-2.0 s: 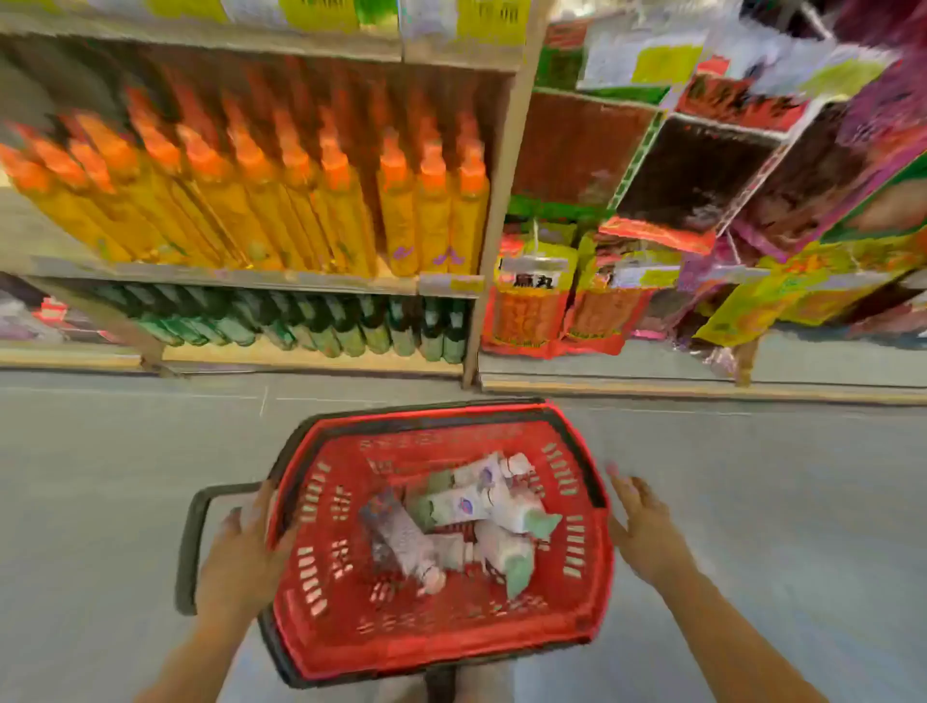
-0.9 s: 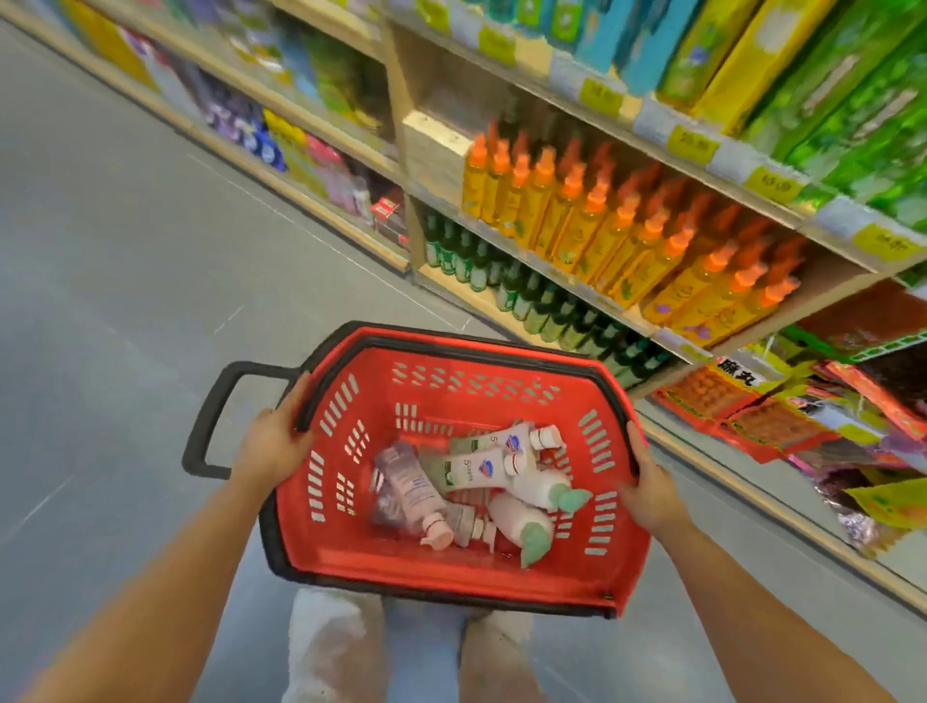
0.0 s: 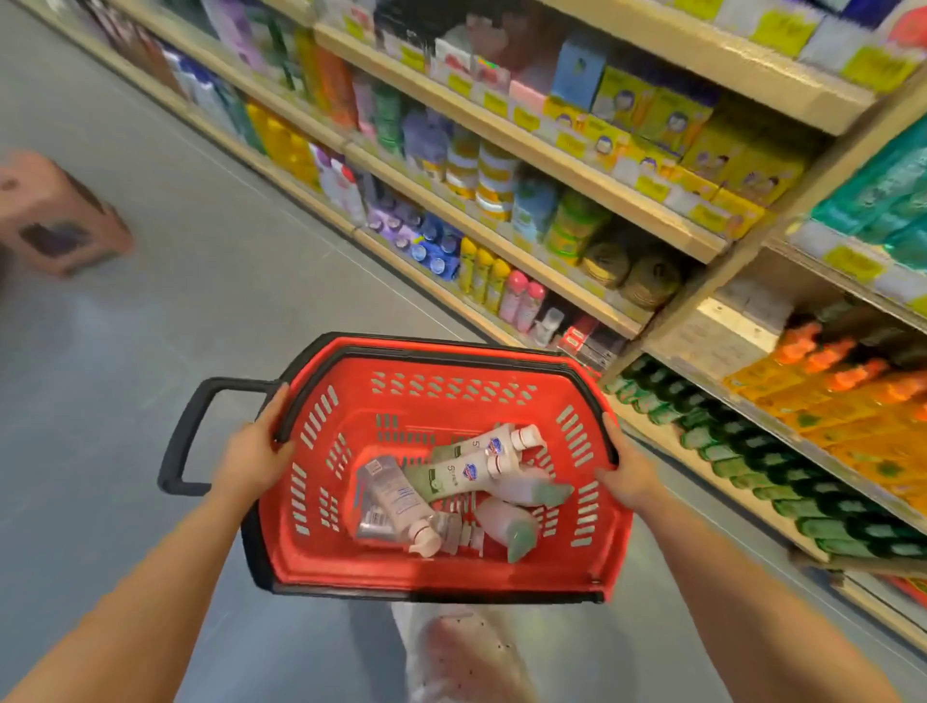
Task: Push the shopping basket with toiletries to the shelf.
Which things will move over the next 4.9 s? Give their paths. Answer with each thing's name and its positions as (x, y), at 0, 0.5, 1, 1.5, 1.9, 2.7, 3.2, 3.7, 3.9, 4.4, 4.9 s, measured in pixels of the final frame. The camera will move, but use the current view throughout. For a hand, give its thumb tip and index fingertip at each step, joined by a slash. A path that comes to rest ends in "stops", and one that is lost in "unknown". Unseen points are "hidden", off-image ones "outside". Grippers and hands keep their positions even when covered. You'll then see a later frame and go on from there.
red shopping basket: (442, 471) (298, 303) (191, 187) (172, 119) (154, 65) (91, 26) outside (67, 34) (89, 59) (105, 74) (106, 78)
blue pump bottle: (398, 500) (272, 345) (179, 226) (164, 160) (159, 109) (113, 77) (72, 43) (93, 82) (113, 104) (132, 118) (134, 123)
green pump bottle: (456, 474) (327, 322) (229, 217) (206, 154) (194, 108) (141, 81) (97, 45) (119, 85) (137, 106) (155, 118) (154, 123)
blue pump bottle: (416, 529) (282, 362) (176, 241) (164, 172) (152, 119) (102, 89) (62, 52) (89, 93) (111, 117) (134, 129) (131, 133)
green pump bottle: (482, 446) (352, 299) (253, 199) (228, 141) (213, 95) (157, 69) (108, 31) (129, 70) (148, 91) (164, 102) (163, 108)
white bottle with green pump: (523, 487) (382, 333) (269, 236) (240, 172) (220, 129) (156, 106) (105, 66) (132, 100) (151, 120) (168, 132) (169, 136)
white bottle with green pump: (505, 523) (362, 359) (241, 252) (213, 184) (191, 135) (125, 108) (75, 67) (108, 103) (128, 124) (147, 136) (149, 140)
left hand: (293, 440)/(281, 381) (172, 273)/(162, 219) (98, 140)/(103, 95) (101, 74)/(109, 39) (107, 15)/outside outside outside outside (58, 20)/outside (71, 44)/(78, 18) (77, 21)/(84, 5)
right hand: (591, 466)/(606, 412) (429, 304)/(454, 261) (295, 210)/(334, 177) (257, 143)/(286, 107) (212, 90)/(254, 66) (133, 51)/(175, 43) outside (100, 45)/(137, 41) (122, 71)/(154, 63) (129, 82)/(160, 74) (122, 54)/(139, 48)

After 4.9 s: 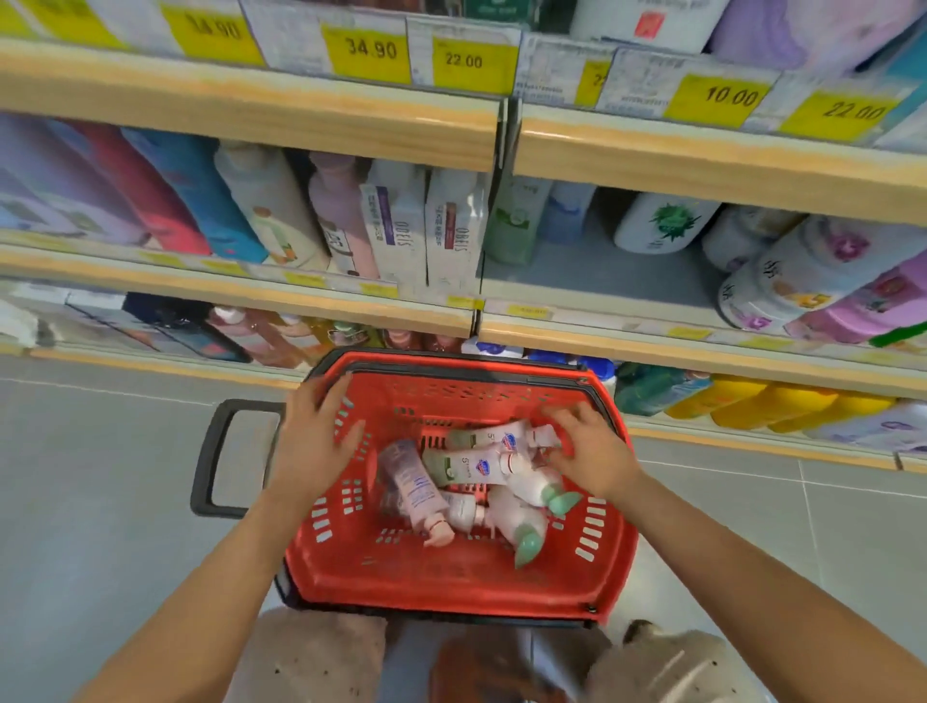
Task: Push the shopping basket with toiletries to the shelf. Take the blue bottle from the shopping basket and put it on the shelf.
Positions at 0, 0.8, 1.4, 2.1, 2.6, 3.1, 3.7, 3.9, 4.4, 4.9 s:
blue pump bottle: (414, 487) (414, 487) (414, 487) (414, 487) (410, 484) (420, 468) (485, 453) (525, 455) (630, 361) (630, 265)
left hand: (359, 422)/(345, 375) (405, 455)/(401, 416) (354, 471)/(342, 419) (355, 449)/(340, 399) (353, 448)/(342, 398) (367, 482)/(368, 418) (484, 495)/(482, 452) (515, 487)/(528, 460) (602, 383)/(593, 343) (546, 273)/(523, 228)
right hand: (547, 450)/(542, 406) (481, 490)/(470, 451) (452, 478)/(437, 442) (457, 485)/(449, 454) (405, 517)/(402, 470) (419, 485)/(417, 456) (525, 380)/(493, 401) (570, 378)/(549, 385) (652, 389)/(679, 354) (631, 280)/(663, 245)

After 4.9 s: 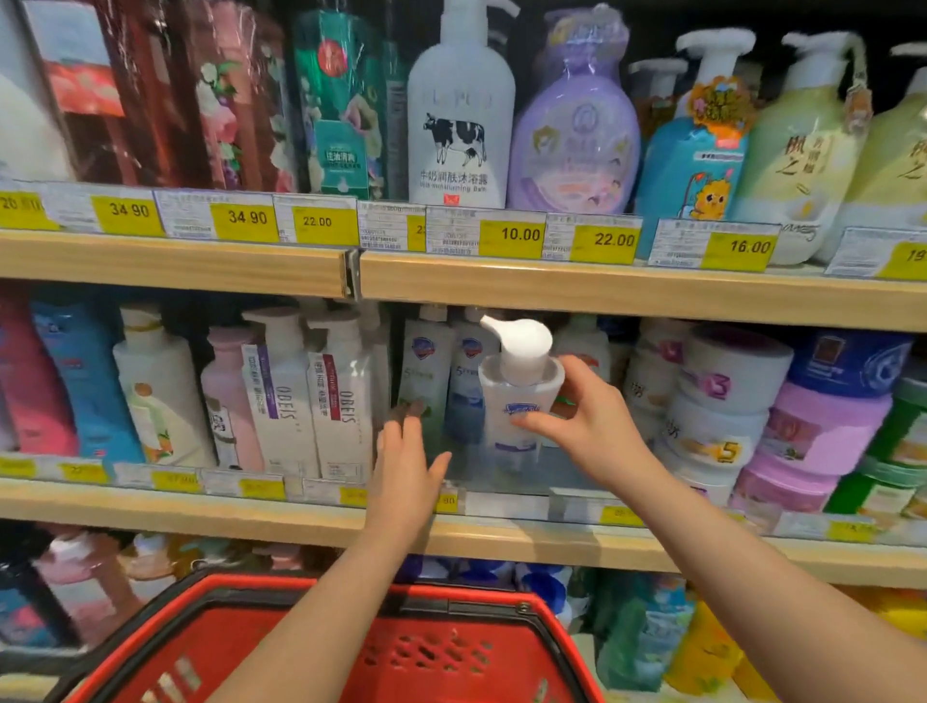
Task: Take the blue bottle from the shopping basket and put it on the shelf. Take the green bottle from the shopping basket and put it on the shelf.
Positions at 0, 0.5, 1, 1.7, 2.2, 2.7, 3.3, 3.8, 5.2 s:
blue pump bottle: (516, 410) (501, 400) (501, 398) (495, 388) (499, 389) (483, 390) (486, 380) stops
left hand: (446, 444)/(416, 399) (448, 435)/(405, 410) (445, 455)/(410, 422) (451, 448)/(455, 424) (421, 480)/(431, 450) (443, 472)/(428, 489) (188, 676)/(196, 633) outside outside/(285, 696)
right hand: (511, 413)/(527, 370) (497, 383)/(515, 353) (493, 395)/(510, 365) (490, 403)/(501, 369) (494, 404)/(505, 370) (481, 404)/(495, 377) (388, 510)/(408, 460) outside outside

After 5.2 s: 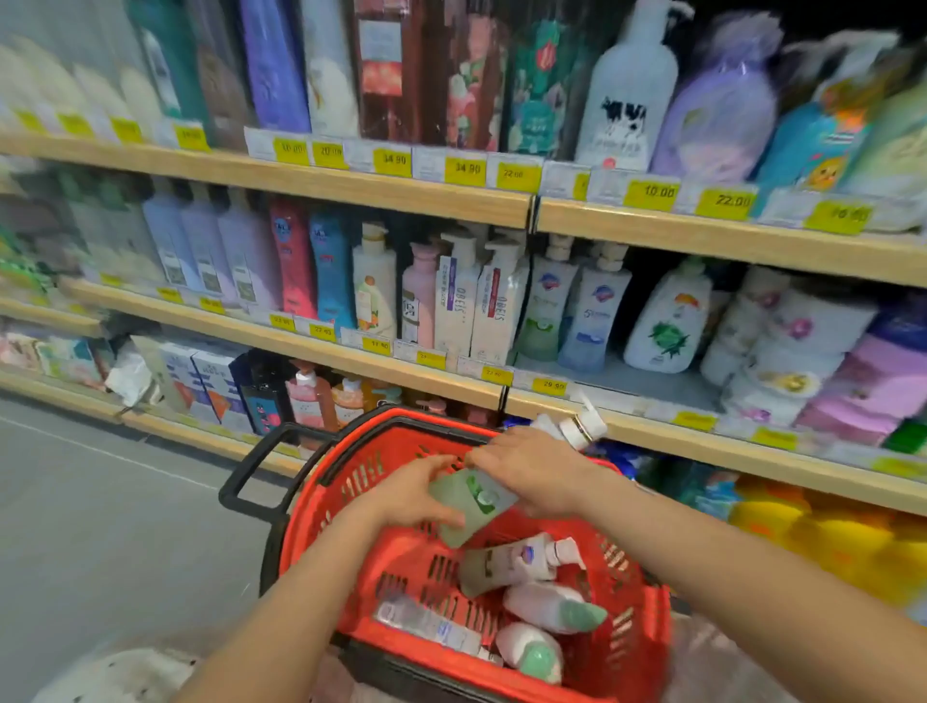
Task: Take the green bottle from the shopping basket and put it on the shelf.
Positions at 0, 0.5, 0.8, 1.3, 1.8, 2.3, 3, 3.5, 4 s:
green pump bottle: (500, 481) (539, 423) (563, 405) (579, 307) (550, 314) (547, 312) (543, 304) stops
left hand: (470, 528)/(458, 465) (519, 485)/(523, 453) (550, 469)/(546, 431) (504, 380)/(495, 338) (498, 393)/(496, 360) (499, 397)/(496, 361) (500, 397)/(495, 361) (466, 404)/(464, 366) (313, 525)/(311, 481)
right hand: (510, 487)/(475, 458) (569, 428)/(561, 375) (548, 434)/(559, 394) (566, 340)/(580, 305) (543, 338)/(559, 314) (534, 342)/(566, 322) (536, 330)/(567, 302) (535, 337)/(556, 314) (407, 538)/(409, 504)

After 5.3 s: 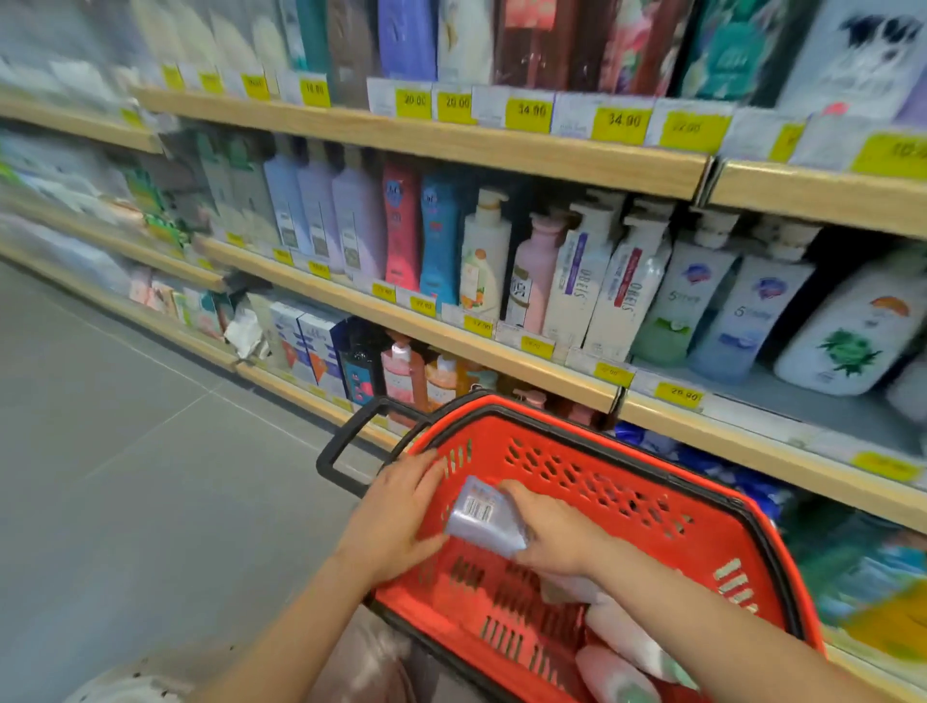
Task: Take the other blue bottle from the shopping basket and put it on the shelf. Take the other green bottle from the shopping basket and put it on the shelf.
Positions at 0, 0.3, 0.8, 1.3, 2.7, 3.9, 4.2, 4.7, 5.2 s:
blue pump bottle: (507, 532) (573, 514) (641, 466) (718, 436) (758, 336) (768, 333) stops
green pump bottle: (572, 587) (572, 587) (572, 587) (572, 587) (572, 587) (609, 581) (613, 598) (609, 547) (649, 498)
left hand: (446, 540)/(440, 467) (486, 538)/(504, 455) (594, 523)/(579, 478) (718, 516)/(712, 483) (732, 392)/(733, 351) (608, 582)/(608, 537) (594, 604)/(606, 552) (617, 564)/(602, 530) (677, 538)/(636, 482)
right hand: (514, 548)/(499, 485) (541, 517)/(542, 451) (725, 450)/(716, 428) (719, 453)/(713, 412) (809, 417)/(796, 420) (672, 568)/(669, 543) (661, 583)/(659, 558) (661, 525)/(668, 486) (669, 474)/(684, 455)

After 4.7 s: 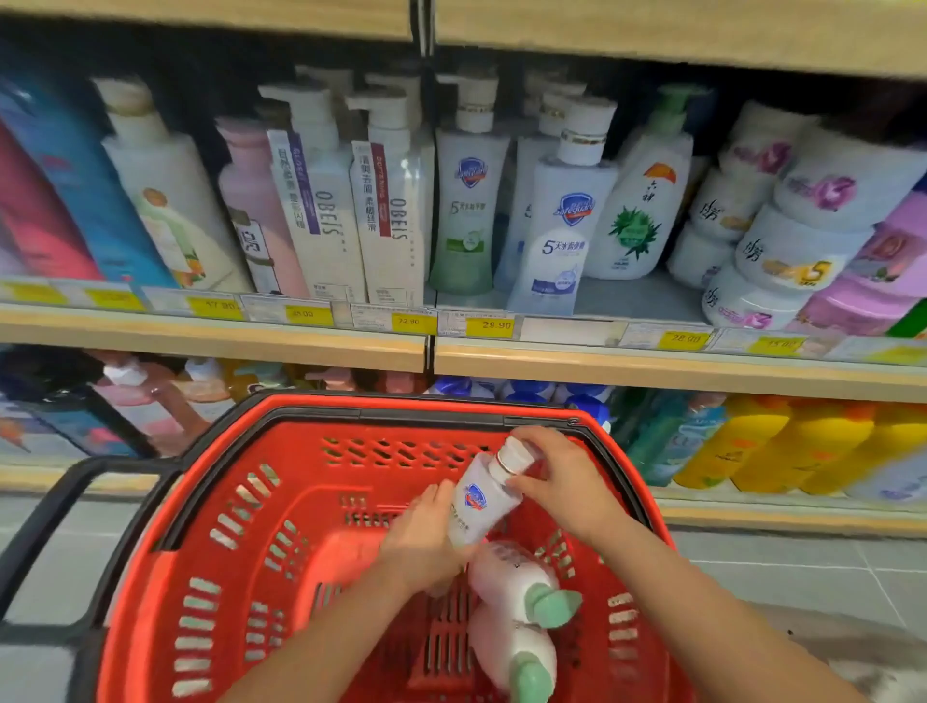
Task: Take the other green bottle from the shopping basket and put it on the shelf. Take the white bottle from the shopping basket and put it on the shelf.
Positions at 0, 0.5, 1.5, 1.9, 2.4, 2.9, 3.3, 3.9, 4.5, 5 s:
green pump bottle: (471, 507) (486, 455) (475, 349) (503, 240) (474, 226) stops
white bottle with green pump: (513, 583) (513, 583) (513, 583) (513, 583) (513, 583) (513, 583) (513, 583) (513, 583) (519, 583) (513, 524)
left hand: (479, 535)/(456, 501) (521, 515)/(464, 461) (491, 425)/(448, 371) (460, 354)/(413, 281) (436, 366)/(406, 305) (438, 368)/(407, 300) (434, 369)/(405, 301) (511, 527)/(522, 475) (548, 608)/(559, 574) (536, 481)/(534, 456)
right hand: (509, 481)/(507, 432) (492, 448)/(504, 415) (421, 363)/(498, 288) (454, 252)/(534, 182) (433, 229)/(503, 183) (446, 217)/(525, 154) (446, 225)/(491, 209) (605, 442)/(603, 405) (626, 523)/(620, 474) (596, 517)/(605, 456)

